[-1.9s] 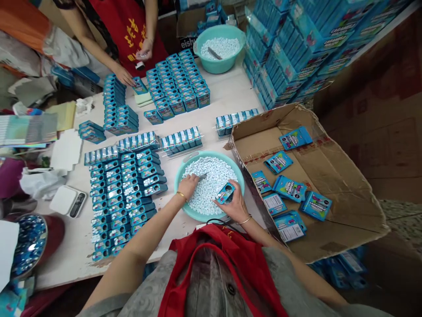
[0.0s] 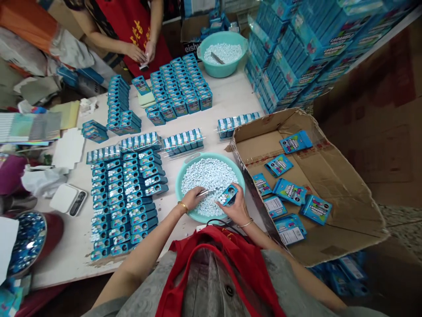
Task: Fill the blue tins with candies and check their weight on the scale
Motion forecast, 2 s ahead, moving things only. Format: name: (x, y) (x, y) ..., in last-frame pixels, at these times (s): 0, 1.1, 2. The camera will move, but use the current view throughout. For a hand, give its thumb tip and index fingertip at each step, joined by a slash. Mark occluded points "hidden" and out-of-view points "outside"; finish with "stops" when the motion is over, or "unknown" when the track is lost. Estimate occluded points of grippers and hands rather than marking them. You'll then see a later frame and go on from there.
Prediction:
metal scoop: (206, 192) (216, 194) (154, 190)
blue candy tin: (228, 195) (212, 190) (155, 193)
left hand: (204, 196)/(206, 192) (208, 204)/(206, 197) (153, 197)/(147, 187)
right hand: (217, 201)/(232, 183) (202, 202)/(212, 181) (273, 182)/(281, 174)

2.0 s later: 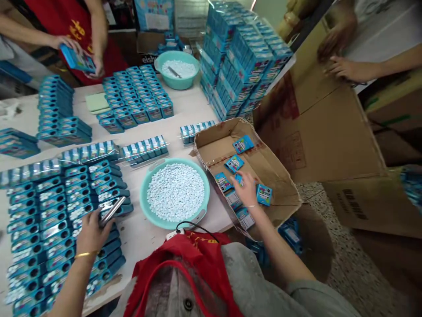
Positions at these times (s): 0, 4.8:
metal scoop: (113, 210) (146, 181)
left hand: (112, 219)/(102, 209) (134, 205)/(127, 196)
right hand: (230, 181)/(234, 173) (201, 208)/(200, 200)

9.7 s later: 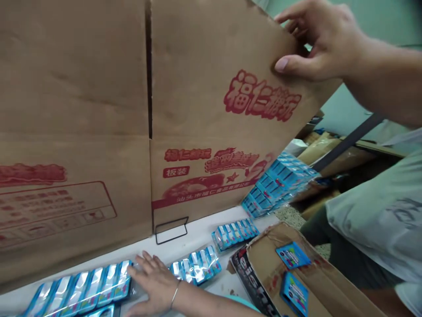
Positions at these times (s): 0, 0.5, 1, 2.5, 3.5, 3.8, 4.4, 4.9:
right hand: outside/(122, 273) outside/(157, 279) (222, 291)/(215, 264) outside outside outside outside outside

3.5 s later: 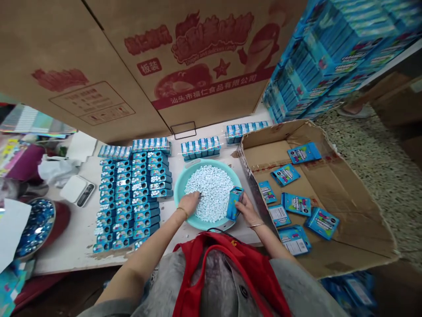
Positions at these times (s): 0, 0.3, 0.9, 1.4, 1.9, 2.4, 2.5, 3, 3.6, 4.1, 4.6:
metal scoop: (198, 194) (207, 187) (207, 191) (207, 188) (197, 183) (212, 194) (209, 193) (213, 191) (196, 190) (214, 196) (212, 190)
blue candy tin: (234, 203) (237, 197) (234, 191) (220, 193) (228, 188) (234, 184) (232, 185) (220, 194) (226, 186) (232, 182) (217, 193)
left hand: (198, 199)/(198, 197) (207, 194)/(209, 189) (199, 195)/(199, 189) (200, 198)/(208, 189) (190, 186)/(193, 186) (206, 199)/(209, 194) (201, 199)/(204, 193) (204, 194)/(207, 193) (190, 192)/(192, 192) (208, 201)/(211, 196) (203, 193)/(207, 190)
right hand: (234, 202)/(233, 189) (239, 196)/(239, 188) (234, 197)/(237, 188) (223, 201)/(219, 191) (231, 196)/(232, 186) (234, 191)/(238, 183) (233, 192)/(236, 183) (222, 201)/(218, 191) (229, 194)/(230, 184) (232, 189)/(237, 181) (222, 199)/(217, 189)

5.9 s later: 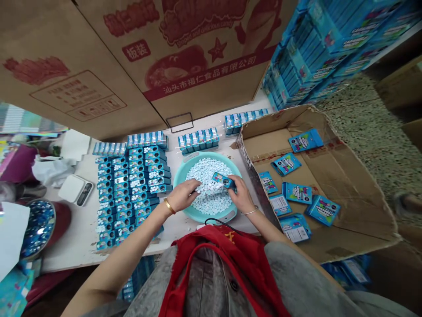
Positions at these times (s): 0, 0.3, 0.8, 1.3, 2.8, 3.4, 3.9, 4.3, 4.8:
metal scoop: (206, 187) (212, 184) (213, 184) (159, 168) (214, 189) (209, 191) (218, 191) (200, 178) (208, 191)
blue candy tin: (224, 180) (218, 187) (213, 190) (161, 175) hidden hidden hidden hidden hidden
blue candy tin: (297, 193) (297, 193) (297, 193) (297, 193) (249, 183) (233, 186) (231, 188) (230, 189) (231, 194)
left hand: (198, 193)/(202, 188) (202, 190)/(207, 185) (205, 199)/(206, 179) (160, 178)/(157, 172) (212, 198)/(218, 191) (201, 199)/(205, 193) (209, 194)/(212, 196) (195, 183)/(199, 182) (203, 194)/(207, 188)
right hand: (230, 188)/(227, 178) (222, 193)/(217, 183) (212, 194)/(213, 185) (212, 188)/(210, 183) (258, 181)/(251, 176) (241, 179)/(230, 185) (235, 182)/(225, 185) (236, 182)/(229, 187) (240, 187)/(232, 189)

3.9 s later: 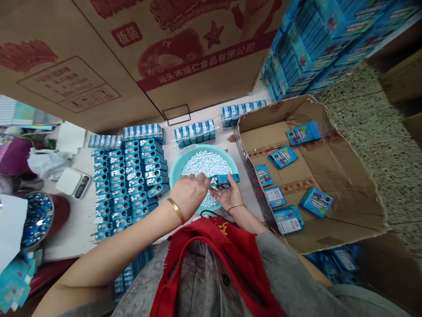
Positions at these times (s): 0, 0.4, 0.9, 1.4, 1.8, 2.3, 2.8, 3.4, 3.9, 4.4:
metal scoop: (211, 182) (196, 171) (203, 183) (208, 183) (204, 176) (200, 179) (197, 183) (208, 184) (205, 187) (203, 189)
left hand: (201, 185)/(205, 188) (190, 176)/(195, 175) (198, 187)/(202, 180) (198, 189)/(203, 183) (193, 181)/(198, 178) (210, 188)/(216, 184) (190, 186)/(195, 180) (196, 187)/(199, 188) (204, 184)/(209, 180) (196, 194)/(199, 188)
right hand: (229, 174)/(220, 178) (230, 175)/(223, 179) (234, 179)/(226, 181) (228, 176)/(220, 178) (230, 175)/(222, 179) (236, 178)/(227, 180) (233, 178)/(224, 181) (229, 176)/(222, 180) (232, 177)/(223, 180) (240, 172)/(230, 174)

